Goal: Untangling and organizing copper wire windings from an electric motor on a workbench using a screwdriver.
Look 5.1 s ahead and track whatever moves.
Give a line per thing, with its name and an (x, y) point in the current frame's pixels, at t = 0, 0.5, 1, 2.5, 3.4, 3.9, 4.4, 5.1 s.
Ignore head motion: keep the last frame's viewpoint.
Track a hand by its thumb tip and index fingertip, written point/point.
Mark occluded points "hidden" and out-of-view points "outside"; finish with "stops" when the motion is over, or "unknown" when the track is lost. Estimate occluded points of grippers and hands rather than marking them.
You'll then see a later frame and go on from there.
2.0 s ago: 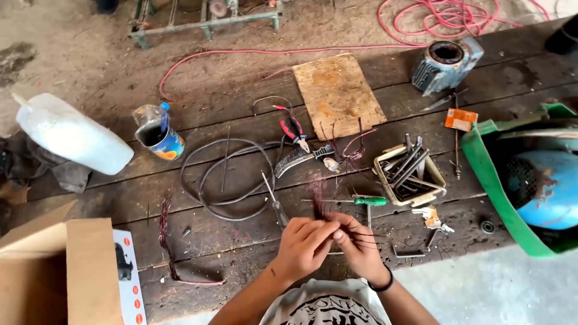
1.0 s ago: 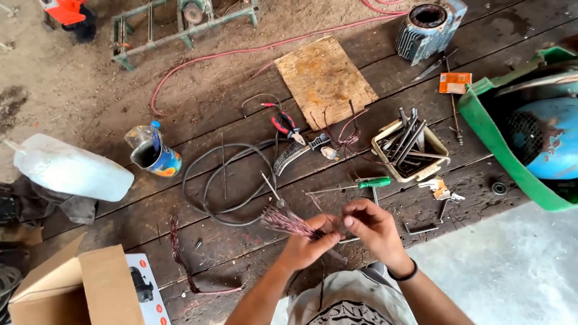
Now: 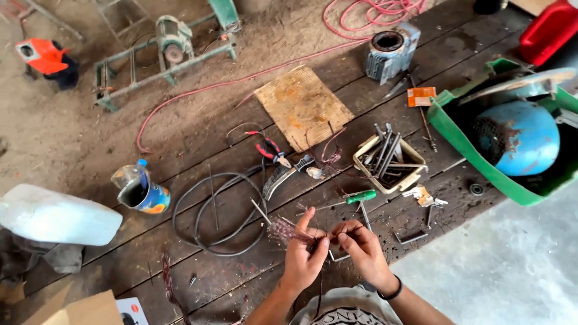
bundle of copper wire windings: (296, 236) (284, 236) (289, 237) (280, 240) (280, 237) (281, 236) (290, 240) (287, 236)
left hand: (326, 239)/(318, 214) (322, 238)/(321, 237) (324, 237)/(318, 237) (316, 241)/(314, 238) (317, 239)/(317, 234) (315, 239)/(314, 235) (323, 241)/(319, 237) (319, 236)/(318, 237)
right hand: (342, 235)/(338, 238) (335, 230)/(331, 229) (340, 223)/(337, 216) (339, 232)/(346, 205) (341, 224)/(335, 220) (321, 230)/(323, 234) (329, 226)/(330, 228) (331, 225)/(328, 227)

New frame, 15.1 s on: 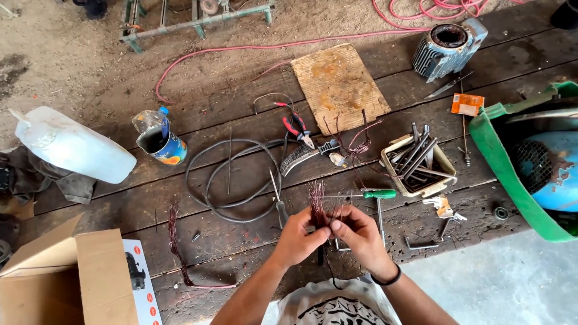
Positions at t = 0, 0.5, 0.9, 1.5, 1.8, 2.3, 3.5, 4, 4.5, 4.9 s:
bundle of copper wire windings: (320, 218) (311, 219) (314, 221) (315, 216) (321, 217) (321, 219) (315, 216) (334, 218) (350, 214) (377, 237)
left hand: (330, 230)/(329, 228) (326, 222)/(326, 228) (332, 228)/(331, 232) (324, 223)/(324, 227) (331, 225)/(334, 221) (331, 227)/(327, 231) (320, 219)/(322, 226) (344, 232)/(347, 230) unknown
right hand: (336, 226)/(332, 219) (337, 227)/(336, 224) (340, 219)/(333, 203) (338, 216)/(334, 211) (333, 219)/(333, 218) (345, 216)/(342, 222) (349, 216)/(339, 217) (399, 183)/(374, 206) (381, 237)/(381, 219) (397, 247)/(397, 261)

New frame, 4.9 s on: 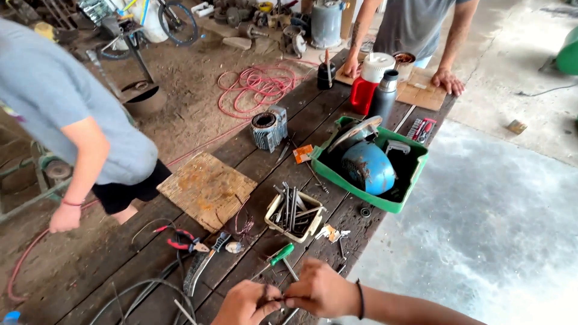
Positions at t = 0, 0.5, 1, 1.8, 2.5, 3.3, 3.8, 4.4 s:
bundle of copper wire windings: (274, 298) (260, 292) (248, 314) (241, 322) (227, 323) (240, 306) (246, 301) (243, 296)
left hand: (280, 307)/(278, 299) (280, 297)/(281, 299) (264, 311)/(267, 312) (261, 321)/(265, 321) (240, 323)/(243, 324) (243, 313)/(245, 316) (248, 308)/(248, 306) (249, 303)/(248, 298)
right hand: (287, 296)/(295, 308) (304, 289)/(299, 282) (295, 304)/(290, 307) (291, 317)/(305, 318) outside (246, 300)/(255, 304) (256, 292)/(253, 291) (250, 293)/(252, 294)

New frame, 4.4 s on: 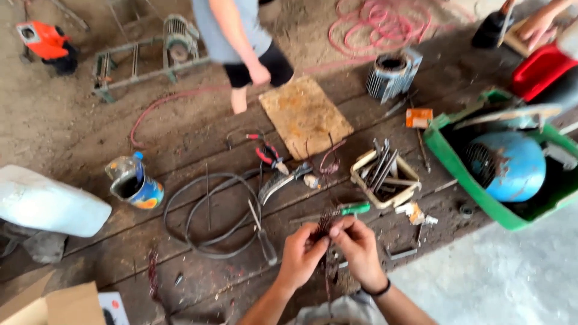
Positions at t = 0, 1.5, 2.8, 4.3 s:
left hand: (328, 239)/(327, 234) (322, 235)/(322, 230) (324, 229)/(325, 231) (319, 230)/(321, 225)
right hand: (333, 231)/(334, 233) (332, 224)/(332, 227) (331, 227)/(336, 228) (341, 219)/(341, 220)

